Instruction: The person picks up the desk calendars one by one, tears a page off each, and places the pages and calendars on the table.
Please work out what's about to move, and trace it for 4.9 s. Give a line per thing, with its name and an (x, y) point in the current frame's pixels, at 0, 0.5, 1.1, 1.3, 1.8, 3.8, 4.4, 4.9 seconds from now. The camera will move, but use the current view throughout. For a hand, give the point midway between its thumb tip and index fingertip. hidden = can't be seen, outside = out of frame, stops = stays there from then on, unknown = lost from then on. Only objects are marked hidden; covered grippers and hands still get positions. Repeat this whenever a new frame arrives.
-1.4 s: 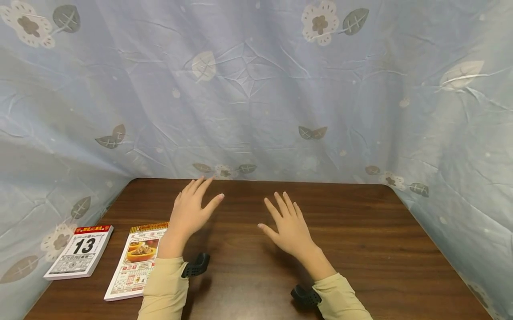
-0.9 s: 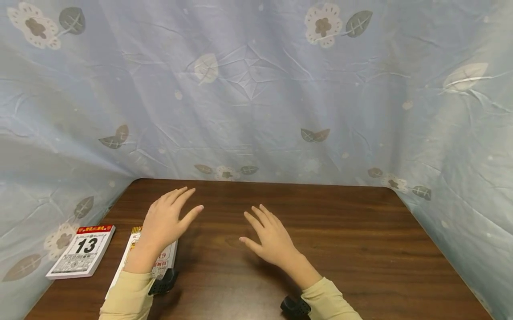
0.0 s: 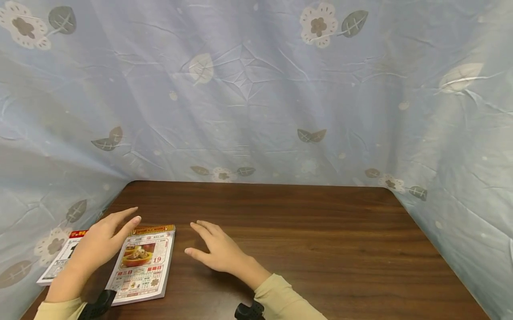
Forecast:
large tear-off calendar with gold and red binding: (143, 264) (143, 264) (143, 264) (143, 264) (143, 264) (140, 262) (142, 258) (148, 252)
left hand: (139, 213) (121, 216) (111, 222) (111, 225) (116, 230) (119, 239) (120, 236) (126, 231)
right hand: (188, 234) (177, 234) stops

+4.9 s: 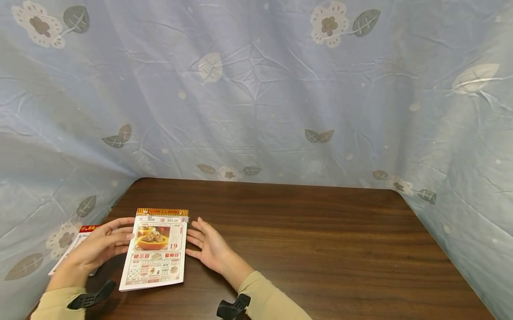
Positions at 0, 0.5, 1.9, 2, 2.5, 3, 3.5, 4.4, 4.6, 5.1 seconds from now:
large tear-off calendar with gold and red binding: (156, 249) (164, 244) (191, 233) (194, 233) (211, 229) (230, 223) (244, 220) (260, 218) (263, 218) (269, 216)
left hand: (134, 227) (141, 224) (167, 218) (170, 217) (189, 212) (208, 207) (222, 204) (237, 203) (240, 203) (245, 200)
right hand: (195, 219) (201, 213) (223, 206) (225, 206) (242, 205) (259, 203) (273, 201) (290, 200) (294, 199) (298, 197)

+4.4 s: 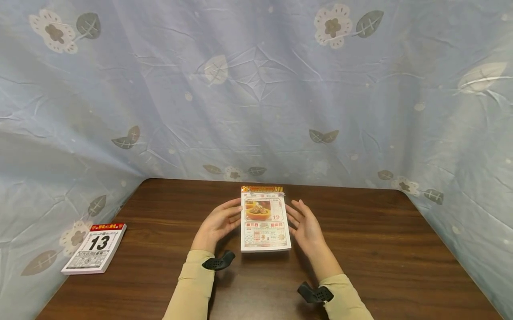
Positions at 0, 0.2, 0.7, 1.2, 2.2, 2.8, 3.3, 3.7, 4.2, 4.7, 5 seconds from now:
large tear-off calendar with gold and red binding: (265, 218) (268, 218) (273, 216) (277, 213) (280, 211) (278, 208) stops
left hand: (242, 203) (246, 202) (250, 200) (255, 199) (258, 196) (255, 194) stops
right hand: (295, 200) (299, 199) (303, 197) (305, 196) (303, 197) (296, 193) (272, 211) (266, 223) stops

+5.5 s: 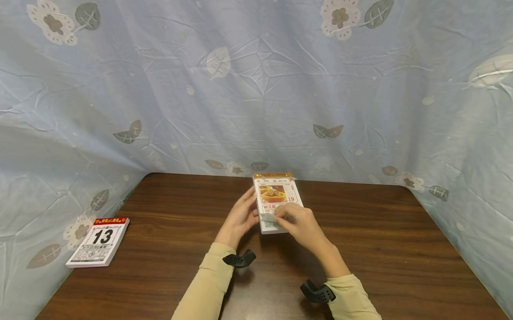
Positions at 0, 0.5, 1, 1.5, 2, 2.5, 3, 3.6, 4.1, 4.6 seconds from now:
right hand: (274, 220) (275, 217) (282, 208) (286, 207) (288, 206) (294, 200) (301, 197) (303, 198) stops

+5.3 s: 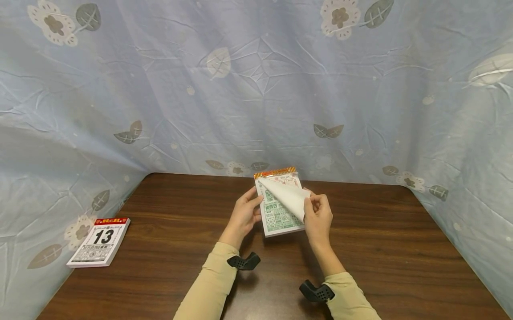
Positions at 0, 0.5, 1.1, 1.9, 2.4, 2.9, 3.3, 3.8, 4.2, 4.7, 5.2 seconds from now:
large tear-off calendar with gold and red binding: (281, 201) (280, 201) (279, 200) (280, 200) (280, 202) (285, 208) stops

